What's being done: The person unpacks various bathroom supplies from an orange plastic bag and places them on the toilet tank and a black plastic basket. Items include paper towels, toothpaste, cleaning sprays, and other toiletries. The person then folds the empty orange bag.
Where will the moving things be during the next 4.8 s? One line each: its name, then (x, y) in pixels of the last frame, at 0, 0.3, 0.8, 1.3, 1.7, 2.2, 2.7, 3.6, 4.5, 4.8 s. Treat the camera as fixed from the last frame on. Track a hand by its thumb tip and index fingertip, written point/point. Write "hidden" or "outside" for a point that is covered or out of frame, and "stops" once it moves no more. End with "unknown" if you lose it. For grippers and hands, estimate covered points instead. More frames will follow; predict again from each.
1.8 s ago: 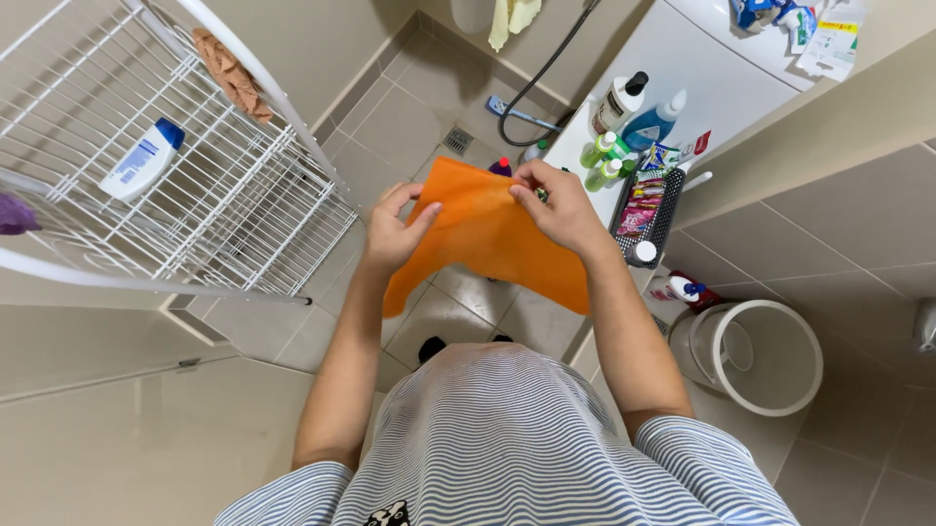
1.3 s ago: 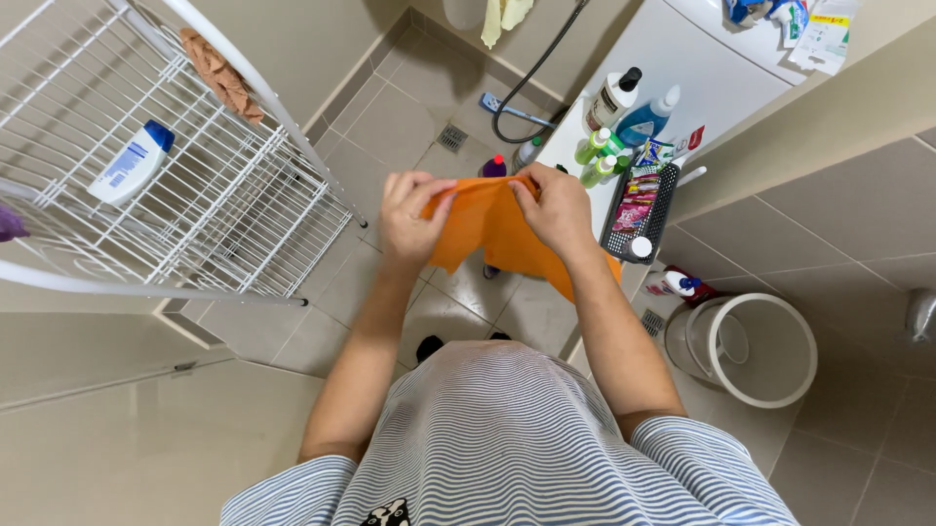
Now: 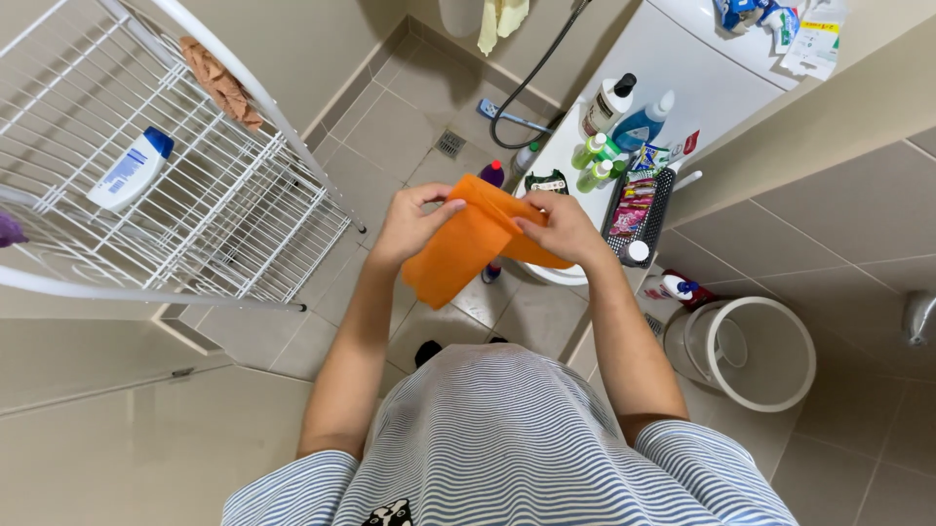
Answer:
orange bag: (471, 234) (467, 219) (461, 226) (467, 229) (470, 230) (477, 217) (488, 231) (488, 227) (474, 241) (470, 246)
left hand: (461, 205)/(462, 198) (436, 191)/(438, 180) (436, 190)/(440, 184) (459, 217)/(448, 202) (464, 207)/(459, 182) (443, 181)/(435, 169) (467, 190)/(453, 184) (486, 226)/(467, 183) (479, 211)/(480, 192) (475, 210)/(472, 200)
right hand: (517, 219)/(519, 208) (514, 201)/(513, 187) (488, 202)/(497, 180) (482, 192)/(499, 182) (488, 199)/(494, 186) (503, 188)/(503, 172) (494, 183)/(495, 184) (513, 180)/(519, 174) (509, 216)/(506, 198) (506, 217)/(506, 206)

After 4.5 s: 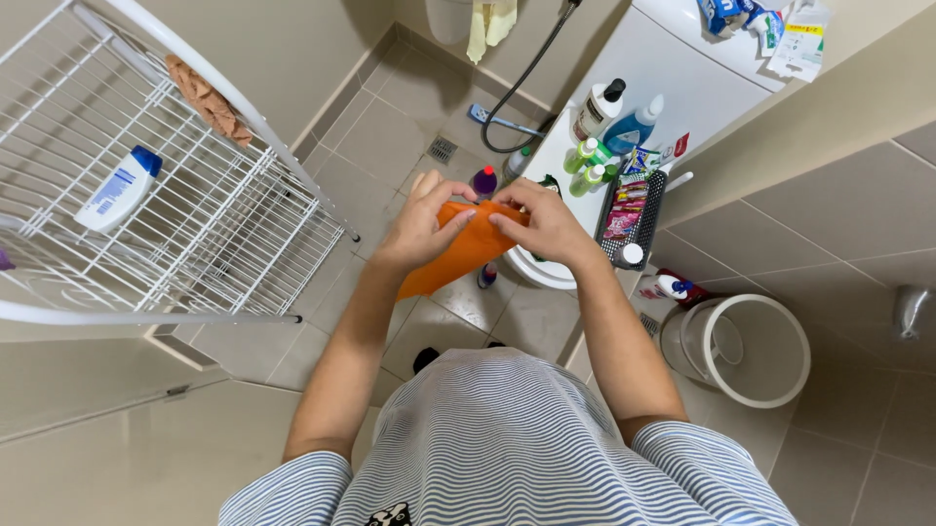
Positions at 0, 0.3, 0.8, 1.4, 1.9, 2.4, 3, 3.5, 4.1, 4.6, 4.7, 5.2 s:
orange bag: (465, 247) (461, 252) (485, 221) (486, 225) (490, 230) (496, 211) (502, 207) (513, 193) (491, 211) (512, 211) (521, 205) (511, 206)
left hand: (469, 217)/(470, 198) (465, 217)/(462, 207) (485, 230)/(462, 189) (473, 212)/(480, 198) (493, 241)/(490, 217) (465, 253)/(463, 252) (488, 246)/(489, 242) (506, 220)/(484, 165) (474, 188)/(483, 180) (501, 226)/(497, 208) (491, 243)/(486, 242) (489, 235)/(479, 200)
right hand: (498, 221)/(495, 204) (496, 222)/(495, 212) (504, 201)/(499, 190) (485, 211)/(496, 170) (512, 187)/(521, 180) (543, 145)/(554, 148) (530, 150)/(544, 123) (520, 160)/(536, 157) (506, 204)/(509, 192) (527, 170)/(532, 150) (540, 158)/(546, 139) (524, 176)/(529, 157)

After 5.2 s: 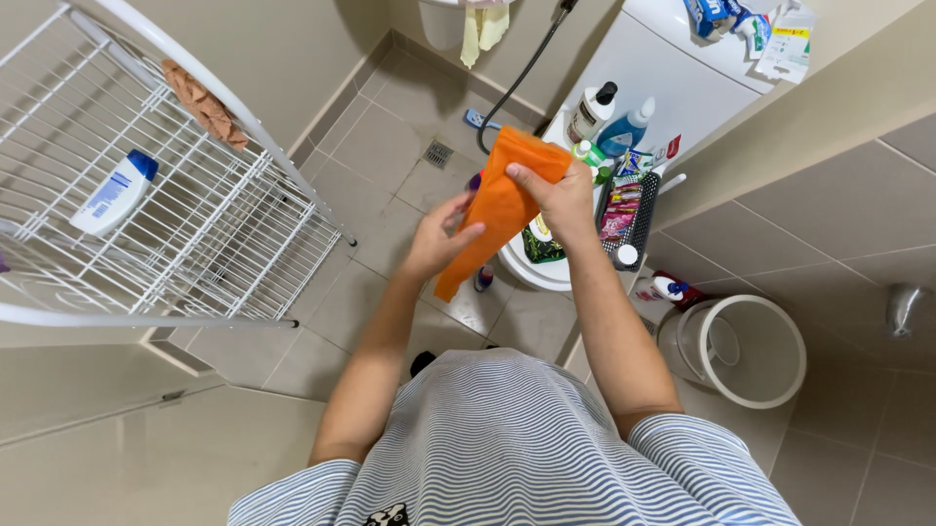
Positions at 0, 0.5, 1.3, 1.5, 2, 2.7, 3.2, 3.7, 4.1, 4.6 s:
orange bag: (502, 202) (492, 222) (479, 220) (479, 225) (503, 225) (484, 219) (481, 222) (496, 222) (506, 226) (492, 221)
left hand: (481, 231)/(472, 197) (480, 180)/(480, 171) (467, 153)/(483, 156) (469, 150)/(489, 154) (480, 180)/(491, 167) (483, 186)/(490, 169) (477, 176)/(480, 164) (471, 181)/(490, 166) (470, 182)/(484, 172) (489, 194)/(488, 159)
right hand: (512, 169)/(517, 151) (513, 179)/(527, 167) (501, 216)/(483, 197) (498, 214)/(482, 199) (516, 195)/(501, 177) (505, 207)/(501, 174) (519, 192)/(513, 174) (527, 181)/(516, 165) (536, 182)/(516, 168) (538, 175)/(513, 158)

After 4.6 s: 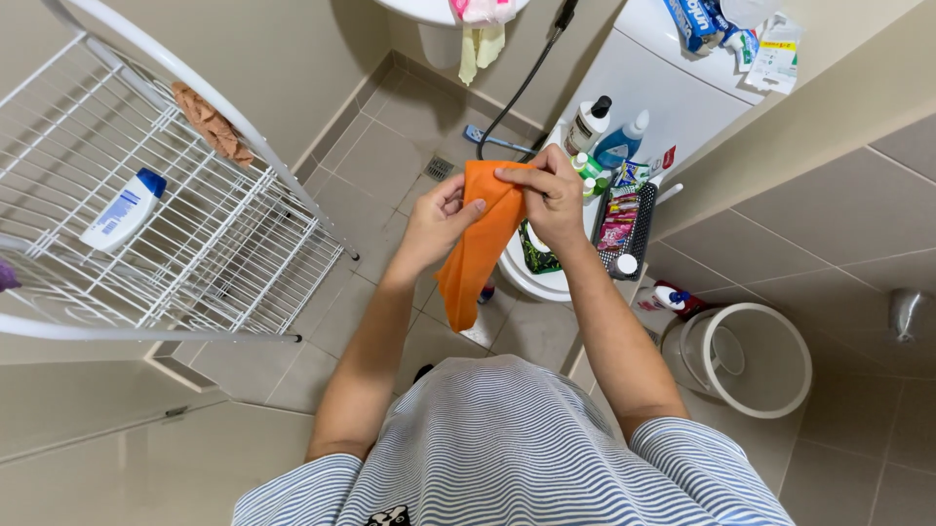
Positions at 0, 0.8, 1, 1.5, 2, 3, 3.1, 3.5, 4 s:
left hand: (481, 205)/(479, 171) (480, 181)/(482, 178) (477, 184)/(480, 182) (471, 189)/(486, 180) (476, 200)/(489, 194) (466, 180)/(475, 162) (464, 176)/(477, 161) (483, 193)/(486, 169) (473, 184)/(472, 160)
right hand: (528, 184)/(502, 169) (516, 187)/(513, 175) (509, 186)/(506, 166) (507, 184)/(498, 165) (504, 198)/(494, 178) (522, 194)/(506, 178) (526, 189)/(510, 177) (531, 182)/(507, 172) (509, 188)/(510, 158)

